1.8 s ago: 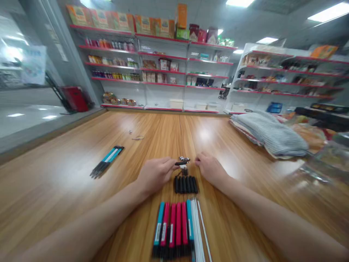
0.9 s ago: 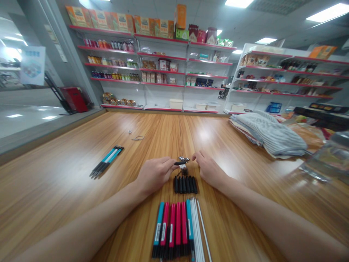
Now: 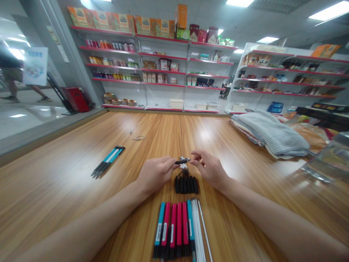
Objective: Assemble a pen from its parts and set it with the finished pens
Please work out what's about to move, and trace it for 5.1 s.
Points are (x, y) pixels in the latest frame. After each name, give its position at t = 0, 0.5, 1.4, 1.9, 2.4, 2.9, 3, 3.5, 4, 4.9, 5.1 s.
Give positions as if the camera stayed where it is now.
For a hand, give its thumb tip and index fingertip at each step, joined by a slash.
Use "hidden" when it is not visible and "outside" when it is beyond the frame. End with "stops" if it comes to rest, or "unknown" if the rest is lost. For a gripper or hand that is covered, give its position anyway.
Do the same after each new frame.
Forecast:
white pen with black grip: (179, 162) (181, 165) (181, 165) (181, 165) (183, 167) (185, 169) (185, 168) (184, 166) (183, 166) (183, 162) (183, 162)
left hand: (178, 166)/(175, 166) (179, 169)/(175, 170) (180, 170)/(178, 170) (179, 169)/(176, 169) (180, 171)/(180, 168) (183, 172)/(182, 172) (184, 171)/(183, 171) (181, 170)/(180, 170) (179, 168)/(179, 171) (175, 159)/(173, 168) (176, 161)/(176, 166)
right hand: (193, 161)/(192, 155) (190, 167)/(190, 159) (194, 168)/(189, 165) (194, 168)/(187, 165) (192, 171)/(184, 164) (196, 171)/(187, 165) (196, 171)/(187, 166) (199, 166)/(192, 163) (199, 165)/(192, 160) (202, 161)/(195, 157) (203, 160)/(196, 155)

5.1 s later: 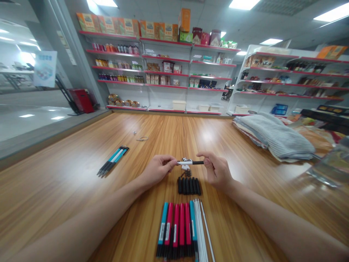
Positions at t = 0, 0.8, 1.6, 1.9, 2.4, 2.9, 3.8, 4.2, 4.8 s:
white pen with black grip: (186, 163) (183, 161) (185, 159) (183, 161) (185, 161) (184, 155) (173, 170) (174, 177) (174, 177)
small silver pen tip: hidden hidden hidden hidden hidden hidden (179, 192) (175, 200) (175, 199)
left hand: (179, 162)/(178, 166) (175, 158)/(178, 155) (171, 152)/(177, 156) (173, 154)/(179, 157) (175, 158)/(178, 155) (174, 153)/(175, 152) (173, 153)/(170, 150) (178, 156)/(176, 156) (177, 156)/(176, 155)
right hand: (205, 161)/(199, 156) (203, 164)/(195, 158) (206, 163)/(197, 159) (203, 166)/(195, 161) (206, 165)/(196, 160) (204, 161)/(199, 155) (199, 164)/(193, 159) (197, 166)/(192, 162) (197, 166)/(191, 163)

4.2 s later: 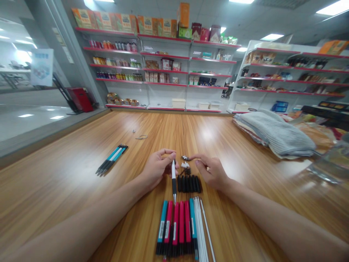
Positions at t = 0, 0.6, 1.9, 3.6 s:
white pen with black grip: (174, 175) (174, 176) (101, 156) hidden
left hand: (178, 154)/(175, 154) (177, 154)/(176, 153) (114, 146)/(107, 147) unknown

